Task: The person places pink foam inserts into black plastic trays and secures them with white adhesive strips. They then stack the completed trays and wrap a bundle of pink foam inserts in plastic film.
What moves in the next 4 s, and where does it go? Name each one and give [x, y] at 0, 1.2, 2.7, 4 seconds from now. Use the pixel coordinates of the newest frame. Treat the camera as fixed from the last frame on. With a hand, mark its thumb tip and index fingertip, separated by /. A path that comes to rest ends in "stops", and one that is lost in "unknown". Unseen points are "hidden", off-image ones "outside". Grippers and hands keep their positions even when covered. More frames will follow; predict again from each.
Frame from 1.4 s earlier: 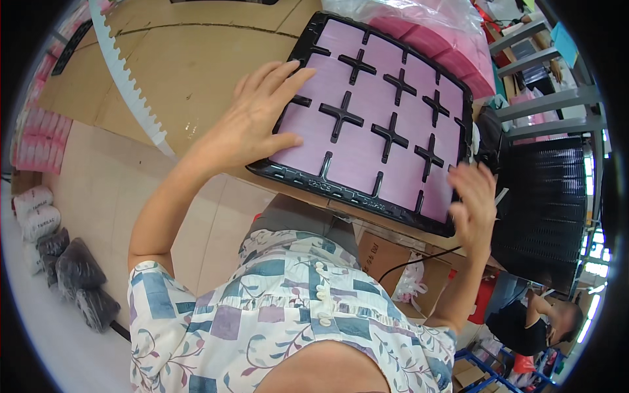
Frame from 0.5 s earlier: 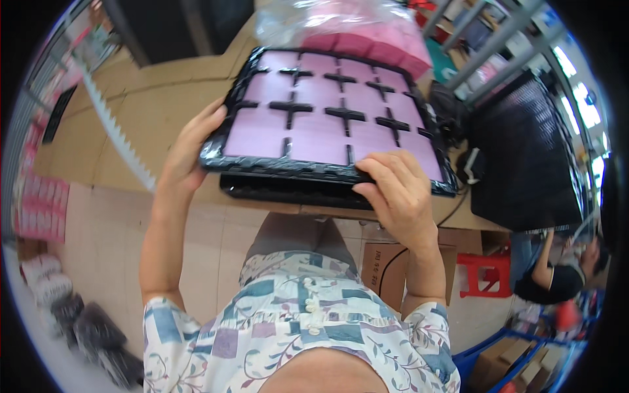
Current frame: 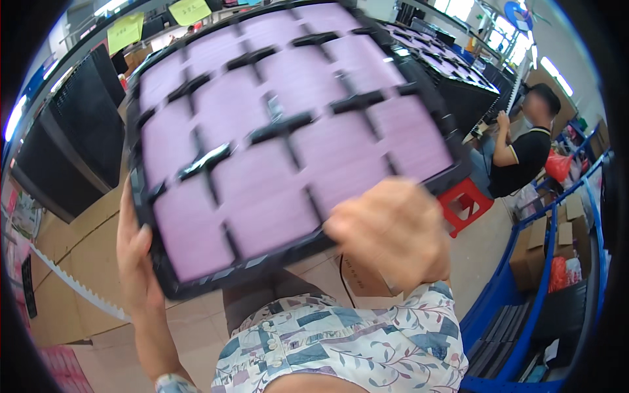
black tray with pink foam inserts: [280, 133] [421, 39] [429, 44] [429, 44]
loose clear plastic wrap: [161, 114] [161, 114] [113, 179] [384, 258]
left hand: [148, 227]/[141, 173] [193, 210]/[196, 194] [118, 247]/[114, 232] [147, 326]/[148, 321]
right hand: [357, 236]/[347, 219] [435, 60]/[433, 55] [182, 228]/[157, 162] [372, 268]/[370, 267]

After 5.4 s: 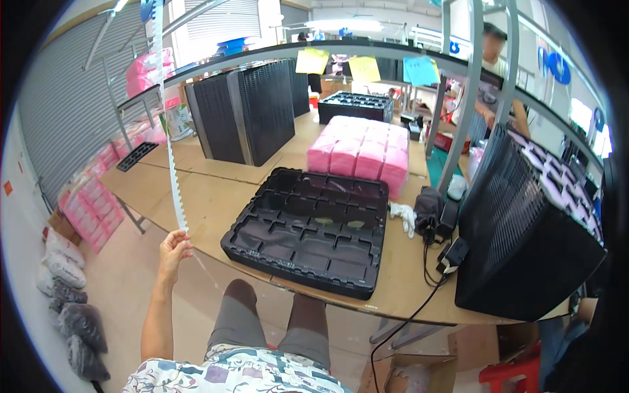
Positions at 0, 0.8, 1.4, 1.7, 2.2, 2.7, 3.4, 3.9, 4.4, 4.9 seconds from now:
left hand: [185, 241]/[186, 233] [289, 159]/[293, 156] [379, 167]/[382, 162] [404, 167]/[405, 164] [404, 168]/[405, 163] [407, 167]/[406, 166] [404, 170]/[402, 167] [402, 170]/[403, 163] [400, 163]/[400, 163] [403, 162]/[400, 162]
right hand: [386, 378]/[395, 375] [410, 203]/[420, 207] [403, 167]/[409, 170] [408, 167]/[414, 172] [409, 167]/[413, 170] [411, 167]/[408, 173] [409, 170]/[404, 178] [408, 169]/[401, 174] [408, 167]/[404, 172] [407, 172]/[408, 180]

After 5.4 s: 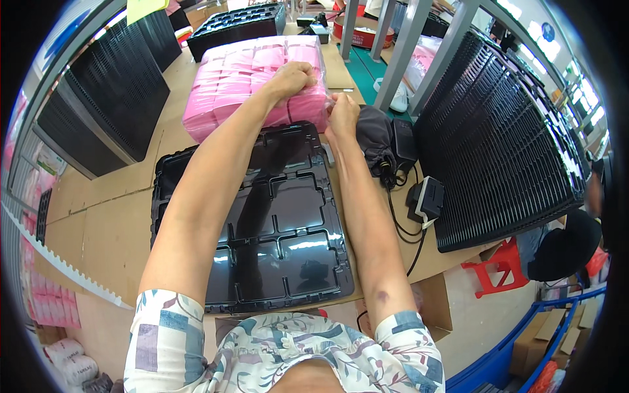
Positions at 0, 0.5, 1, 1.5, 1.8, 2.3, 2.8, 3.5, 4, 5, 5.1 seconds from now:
left hand: [315, 83]/[312, 85] [325, 79]/[322, 81] [327, 85]/[323, 82] [319, 78]/[317, 83] [321, 78]/[315, 81] [325, 78]/[320, 82] [320, 74]/[311, 82] [322, 87]/[306, 83] [310, 86]/[303, 87] [297, 82]/[295, 84] [298, 82]/[296, 85]
right hand: [337, 94]/[330, 95] [327, 96]/[329, 100] [338, 88]/[341, 92] [340, 87]/[332, 95] [329, 82]/[334, 82] [311, 88]/[316, 92] [312, 98]/[317, 106] [318, 102]/[324, 97] [320, 85]/[314, 75] [305, 76]/[296, 60] [302, 79]/[292, 67]

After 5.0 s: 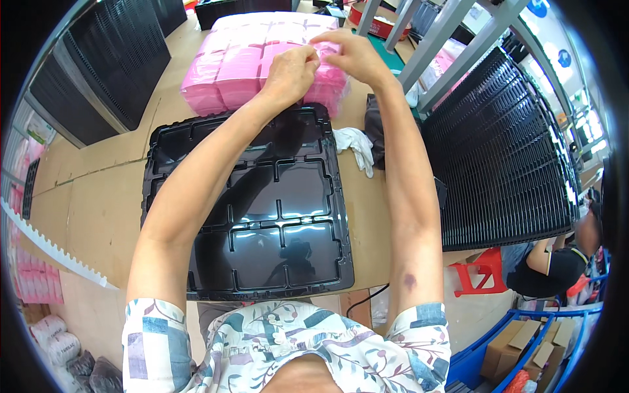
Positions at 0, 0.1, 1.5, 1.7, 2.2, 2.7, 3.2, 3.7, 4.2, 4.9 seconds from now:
left hand: [315, 61]/[312, 63] [317, 62]/[314, 64] [309, 75]/[319, 72] [309, 78]/[319, 75] [308, 74]/[318, 68] [317, 75]/[321, 67] [316, 70]/[314, 70] [317, 54]/[328, 54] [321, 58]/[330, 56] [324, 53]/[324, 53]
right hand: [324, 56]/[316, 38] [320, 59]/[312, 45] [365, 78]/[354, 71] [346, 83]/[344, 73] [343, 60]/[342, 67] [342, 81]/[337, 74] [344, 71]/[336, 70] [344, 55]/[338, 55] [321, 63]/[321, 66] [319, 77]/[324, 83]

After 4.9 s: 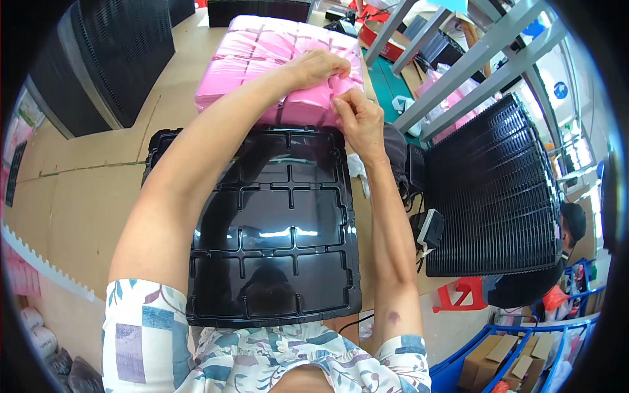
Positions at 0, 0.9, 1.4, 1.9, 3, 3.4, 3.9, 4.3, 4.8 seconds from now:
left hand: [340, 74]/[340, 73] [320, 77]/[315, 74] [323, 64]/[318, 70] [317, 71]/[309, 74] [317, 70]/[318, 66] [322, 63]/[311, 61] [302, 67]/[295, 73] [304, 74]/[286, 73] [297, 62]/[285, 70]
right hand: [337, 100]/[340, 106] [325, 88]/[326, 91] [321, 110]/[322, 111] [345, 91]/[356, 76] [310, 96]/[311, 98] [312, 102]/[316, 100] [297, 79]/[295, 80] [294, 79]/[293, 81] [289, 99]/[289, 99]

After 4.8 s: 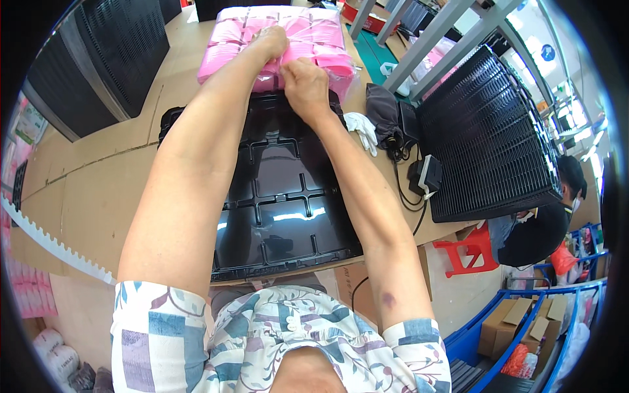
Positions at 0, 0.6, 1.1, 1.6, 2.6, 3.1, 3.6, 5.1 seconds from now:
left hand: [286, 41]/[276, 49] [291, 54]/[284, 42] [271, 51]/[264, 50] [279, 51]/[270, 57] [269, 51]/[247, 42] [258, 50]/[238, 35] [243, 53]/[230, 55] [245, 48]/[235, 45]
right hand: [283, 69]/[283, 70] [315, 36]/[310, 20] [275, 47]/[278, 44] [274, 39]/[281, 41] [250, 45]/[247, 41] [245, 43]/[241, 39] [242, 48]/[238, 46] [244, 43]/[240, 37]

